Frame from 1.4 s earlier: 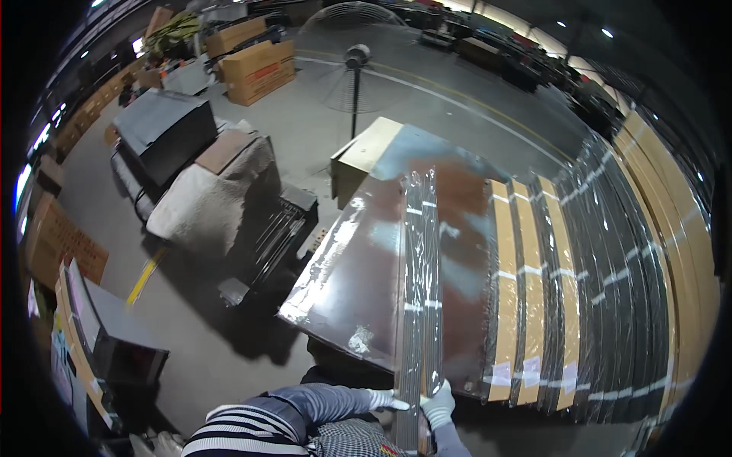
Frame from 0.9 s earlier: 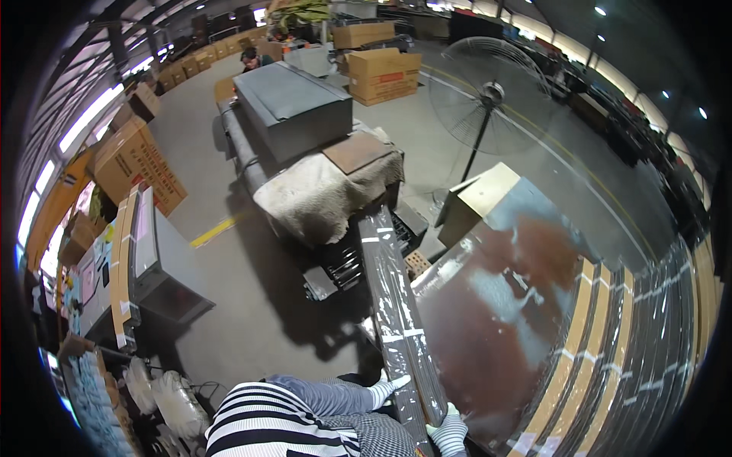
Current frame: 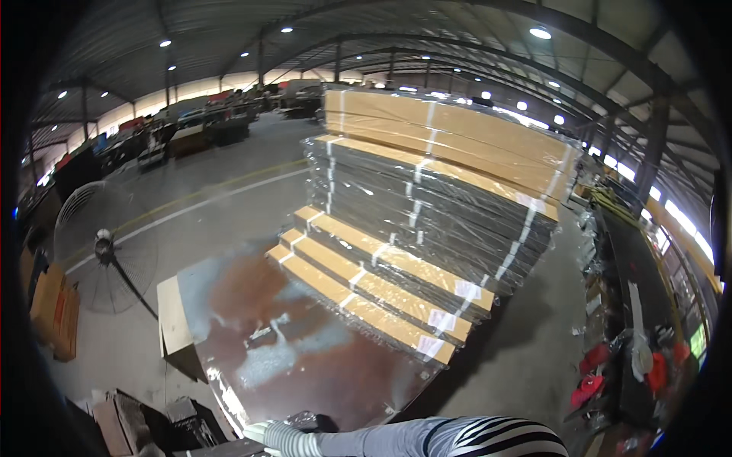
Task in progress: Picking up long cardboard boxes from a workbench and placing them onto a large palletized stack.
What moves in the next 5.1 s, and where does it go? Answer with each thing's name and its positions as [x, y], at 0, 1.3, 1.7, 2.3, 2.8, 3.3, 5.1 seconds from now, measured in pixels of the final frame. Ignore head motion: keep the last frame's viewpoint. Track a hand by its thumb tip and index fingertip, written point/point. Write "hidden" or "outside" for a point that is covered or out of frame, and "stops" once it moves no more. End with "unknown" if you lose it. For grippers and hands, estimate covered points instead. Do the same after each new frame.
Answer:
long plastic-wrapped cardboard box: [366, 278] [367, 281] [308, 350] [318, 380] [267, 412] [241, 438] [237, 452]
long plastic-wrapped cardboard box: [432, 166] [422, 229] [333, 315] [325, 363] [270, 389] [237, 419] [255, 433]
left hand: [257, 448]/[265, 445] [401, 303]/[413, 298] [357, 398]/[371, 391] [395, 407]/[402, 405] [356, 421]/[360, 416] [337, 424]/[337, 418] [353, 405]/[357, 397]
right hand: [260, 440]/[251, 430] [510, 282]/[504, 266] [402, 392]/[408, 366] [416, 402]/[415, 378] [410, 409]/[398, 391] [379, 413]/[363, 401] [525, 258]/[533, 245]

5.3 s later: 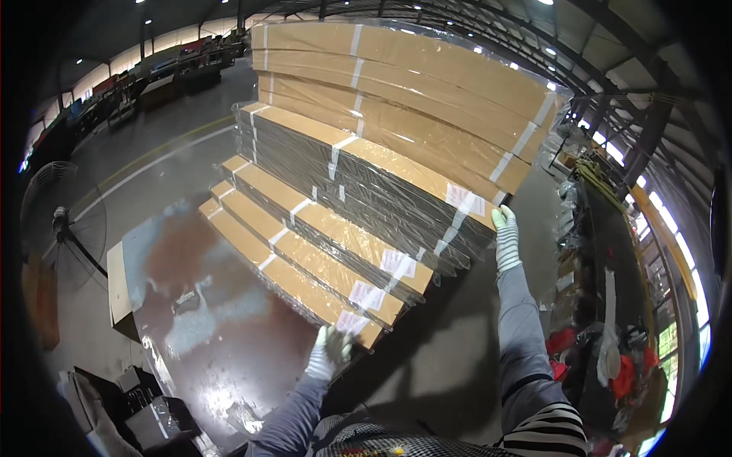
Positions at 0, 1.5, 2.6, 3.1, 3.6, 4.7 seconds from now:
long plastic-wrapped cardboard box: [278, 270] [235, 352] [189, 377] stops
long plastic-wrapped cardboard box: [360, 151] [250, 329] [196, 344] stops
left hand: [313, 329]/[331, 326] [319, 388]/[330, 384] [257, 436]/[242, 430] [255, 441]/[244, 431] stops
right hand: [489, 212]/[490, 207] [327, 383]/[328, 358] [311, 393]/[304, 374] [312, 391]/[308, 374] [315, 389]/[313, 370] [304, 393]/[302, 378]

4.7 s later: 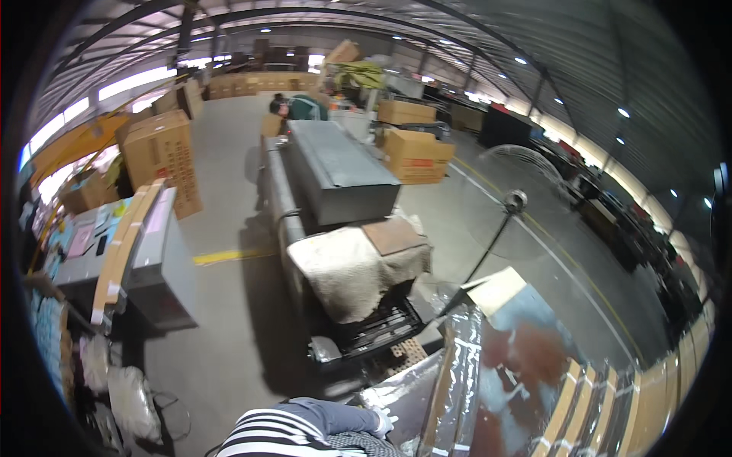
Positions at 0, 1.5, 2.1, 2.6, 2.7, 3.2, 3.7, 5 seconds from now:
long plastic-wrapped cardboard box: [450, 383] [448, 381] [449, 384] [445, 398] [449, 397] [440, 410] [406, 398] [386, 364]
long plastic-wrapped cardboard box: [469, 385] [468, 384] [470, 386] [464, 399] [468, 400] [458, 411] [430, 399] [409, 358]
left hand: [381, 439]/[389, 431] [382, 439]/[390, 429] [382, 440]/[390, 430] [380, 440]/[384, 429] [381, 441]/[384, 430] outside outside/[406, 452] [393, 366]/[383, 364]
right hand: outside outside outside outside outside outside outside [416, 398]/[430, 384]

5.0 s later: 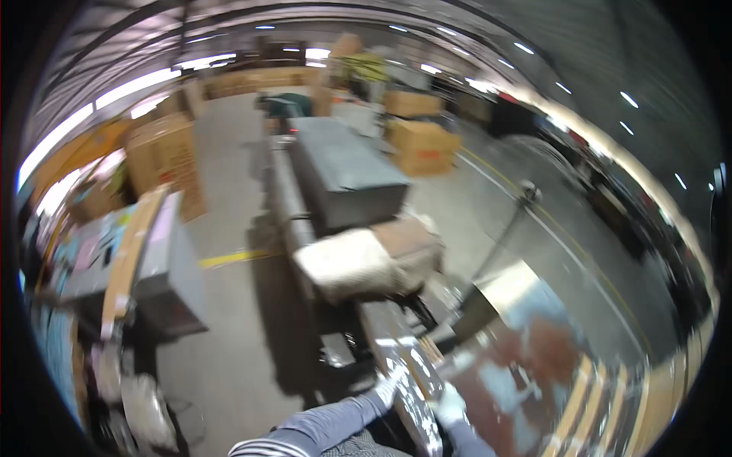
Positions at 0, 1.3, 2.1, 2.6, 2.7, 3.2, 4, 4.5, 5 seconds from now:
long plastic-wrapped cardboard box: hidden outside [558, 445] [524, 438] [511, 434] [426, 423] [474, 404] stops
long plastic-wrapped cardboard box: hidden outside [535, 442] [521, 436] [515, 433] [424, 407] [489, 396] stops
long plastic-wrapped cardboard box: hidden hidden [556, 440] [556, 440] [556, 440] [556, 440] [556, 440] [552, 447] [519, 453]
left hand: [401, 368]/[391, 365] outside outside outside outside [415, 455]/[400, 444] [401, 397]/[407, 405] outside outside
right hand: [425, 400]/[439, 385] outside outside outside outside outside outside/[492, 451] outside unknown

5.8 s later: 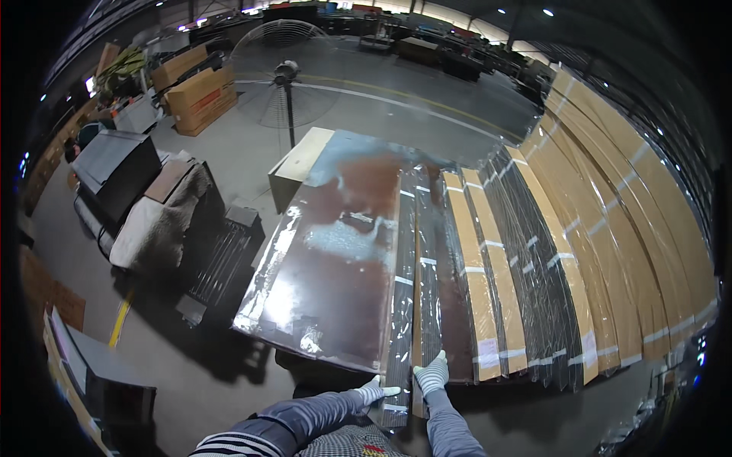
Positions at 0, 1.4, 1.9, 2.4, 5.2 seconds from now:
long plastic-wrapped cardboard box: [401, 291] [226, 290] [224, 268] [231, 273] hidden
long plastic-wrapped cardboard box: [428, 286] [247, 272] [237, 252] [243, 261] hidden
long plastic-wrapped cardboard box: [563, 251] [563, 251] [563, 251] [561, 249] [290, 253]
left hand: [399, 391]/[392, 382] [262, 307]/[270, 314] [250, 283]/[265, 288] [377, 338]/[382, 345] [272, 354]/[271, 364]
right hand: [416, 371]/[446, 355] [304, 337]/[308, 313] [287, 284]/[289, 266] [570, 358]/[588, 356] [341, 359]/[381, 352]

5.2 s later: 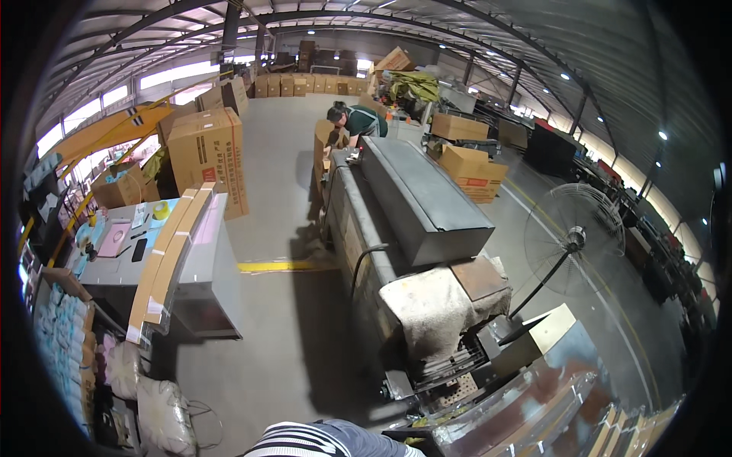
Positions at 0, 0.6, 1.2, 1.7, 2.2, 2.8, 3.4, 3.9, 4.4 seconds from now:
long plastic-wrapped cardboard box: [549, 425] [549, 425] [549, 425] [539, 437] [511, 433] [464, 406] [479, 375] [466, 375] [473, 358]
long plastic-wrapped cardboard box: [526, 420] [526, 420] [526, 420] [523, 430] [487, 428] [442, 408] [431, 385] [426, 376] [452, 376]
left hand: outside outside outside outside outside outside [440, 402]/[428, 402] [417, 443]/[435, 429] [447, 372]/[435, 373]
right hand: outside outside outside outside outside outside outside outside [479, 396]/[493, 379]

